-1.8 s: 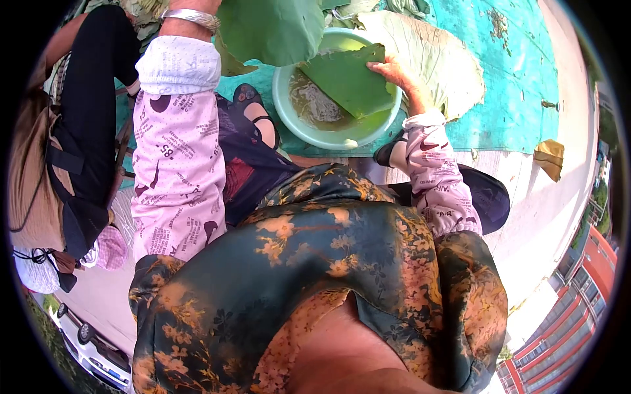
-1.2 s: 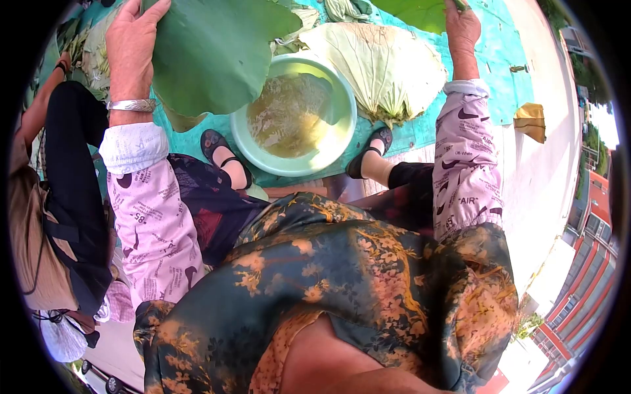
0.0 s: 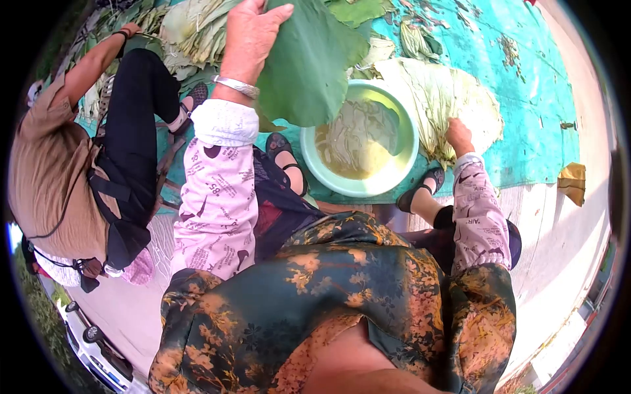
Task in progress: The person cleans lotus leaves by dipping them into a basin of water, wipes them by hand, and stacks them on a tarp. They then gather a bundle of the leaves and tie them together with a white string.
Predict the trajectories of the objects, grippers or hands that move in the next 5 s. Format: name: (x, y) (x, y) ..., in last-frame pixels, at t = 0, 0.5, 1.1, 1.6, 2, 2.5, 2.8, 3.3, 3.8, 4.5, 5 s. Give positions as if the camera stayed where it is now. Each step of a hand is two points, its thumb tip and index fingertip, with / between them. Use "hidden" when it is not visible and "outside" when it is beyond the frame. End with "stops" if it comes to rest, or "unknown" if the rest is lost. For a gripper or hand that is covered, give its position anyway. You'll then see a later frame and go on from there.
large green lotus leaf: (308, 64) (319, 109) (353, 83) (352, 123) (339, 136) (375, 100) (391, 110) (404, 114) (380, 122) (344, 127) (356, 127)
left hand: (290, 7)/outside (334, 59)/(335, 44) (320, 58)/(317, 47) (330, 78)/(325, 74) (306, 80)/(302, 67) (320, 47)/(318, 30) (352, 66)/(352, 52) (360, 69)/(360, 55) (345, 56)/(340, 51) (321, 49)/(321, 47) (323, 51)/(320, 46)
right hand: (449, 127)/(448, 120) (362, 53)/(350, 28) (364, 37)/(360, 30) (339, 92)/(330, 80) (344, 112)/(332, 100) (349, 150)/(342, 129) (346, 155)/(339, 136) (344, 158)/(341, 141) (334, 153)/(331, 138) (340, 97)/(343, 93) (356, 68)/(356, 66)

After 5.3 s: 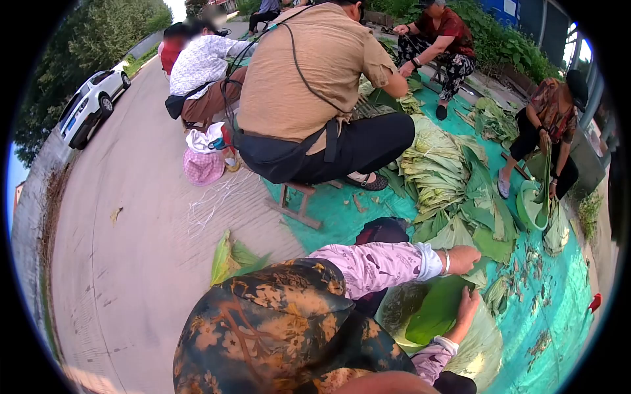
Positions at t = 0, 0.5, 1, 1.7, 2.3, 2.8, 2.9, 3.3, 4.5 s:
large green lotus leaf: (439, 310) (442, 304) (437, 304) (429, 313) (433, 308) (480, 305) (497, 317) (527, 337) (483, 374)
left hand: (469, 267)/(474, 260) (466, 274)/(475, 268) (462, 281)/(465, 278) (462, 290)/(465, 286) (465, 287)/(467, 283) (472, 279)/(477, 273) (473, 278)/(478, 273) (471, 285)/(476, 282) (479, 301)/(484, 299)
right hand: (466, 287)/(467, 286) (467, 291)/(468, 288) (466, 296)/(468, 294) (466, 302)/(470, 298) (470, 301)/(472, 297) (524, 317)/(523, 316) (540, 327)/(542, 325) (543, 367)/(543, 367) (460, 393)/(462, 392)

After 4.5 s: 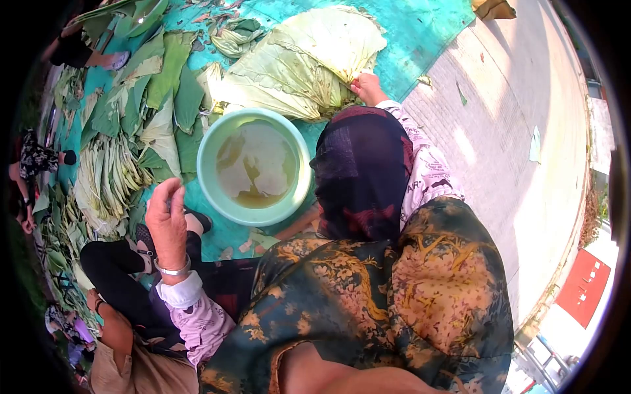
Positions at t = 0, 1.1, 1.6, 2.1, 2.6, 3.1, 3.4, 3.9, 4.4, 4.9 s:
large green lotus leaf: (327, 44) (286, 77) stops
folded pale-backed lotus leaf: (161, 133) (161, 133) (161, 133) (161, 133) (161, 133) (168, 138) (154, 124) (108, 159) (201, 88) (202, 104)
left hand: (180, 192)/(176, 183) (198, 201)/(193, 195) (174, 196)/(169, 190) (119, 175)/(121, 171) (152, 160)/(152, 162) (177, 144)/(174, 148) (166, 133)/(158, 134) (114, 147)/(108, 145) (212, 136)/(206, 116) (147, 136)/(174, 116)
right hand: (353, 73)/(352, 70) (358, 79)/(368, 71) (209, 57)/(208, 39) (184, 140)/(182, 125) (213, 153)/(207, 137) (211, 173)/(201, 159) (202, 172)/(194, 156) (199, 145)/(197, 124) (188, 91)/(197, 81) (195, 78)/(194, 71)

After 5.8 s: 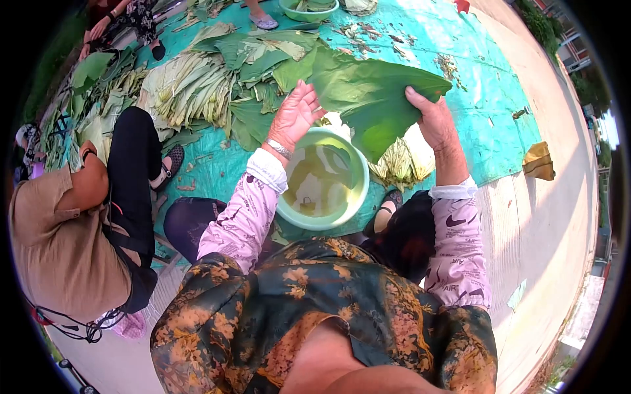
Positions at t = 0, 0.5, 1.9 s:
folded pale-backed lotus leaf: (370, 94) (370, 110) (302, 160)
left hand: (305, 87)/(317, 86) (310, 97)/(313, 94) (229, 100)/(233, 101)
right hand: (409, 90)/(402, 81) (409, 92)/(403, 86) (330, 172)/(337, 173)

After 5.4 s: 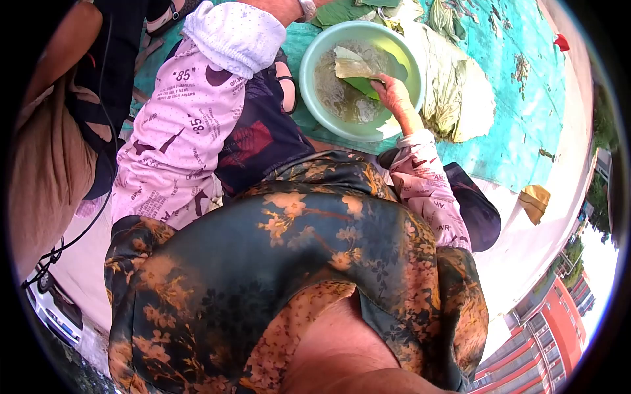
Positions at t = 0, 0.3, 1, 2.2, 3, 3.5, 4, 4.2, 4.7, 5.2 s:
folded pale-backed lotus leaf: hidden (377, 81) (387, 65) (452, 71) (456, 67) stops
dark green folded lotus leaf: (340, 12) (340, 12) (340, 12) (340, 12) (340, 12) outside outside hidden (401, 4) (373, 65)

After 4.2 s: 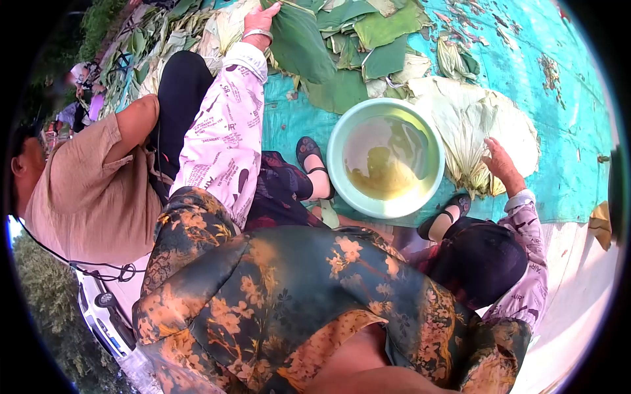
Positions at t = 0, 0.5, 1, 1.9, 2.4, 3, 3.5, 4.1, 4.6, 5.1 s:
dark green folded lotus leaf: (301, 44) (391, 93) (400, 149) (412, 123) (408, 125) (404, 135) (413, 123) (404, 158) (404, 154) (416, 137)
left hand: (281, 3)/(281, 1) (400, 62)/(406, 62) (416, 104)/(421, 97) (384, 159)/(396, 142) (381, 159)/(391, 148) (381, 160)/(378, 154) (396, 110)/(393, 108) (377, 158)/(376, 151) (380, 146)/(378, 140) (382, 111)/(381, 107)
right hand: (485, 159)/(486, 139) (428, 95)/(426, 56) (416, 117)/(412, 104) (412, 162)/(408, 143) (402, 170)/(405, 146) (397, 168)/(395, 163) (417, 124)/(416, 122) (408, 158)/(415, 157) (414, 152)/(417, 151) (431, 127)/(432, 123)

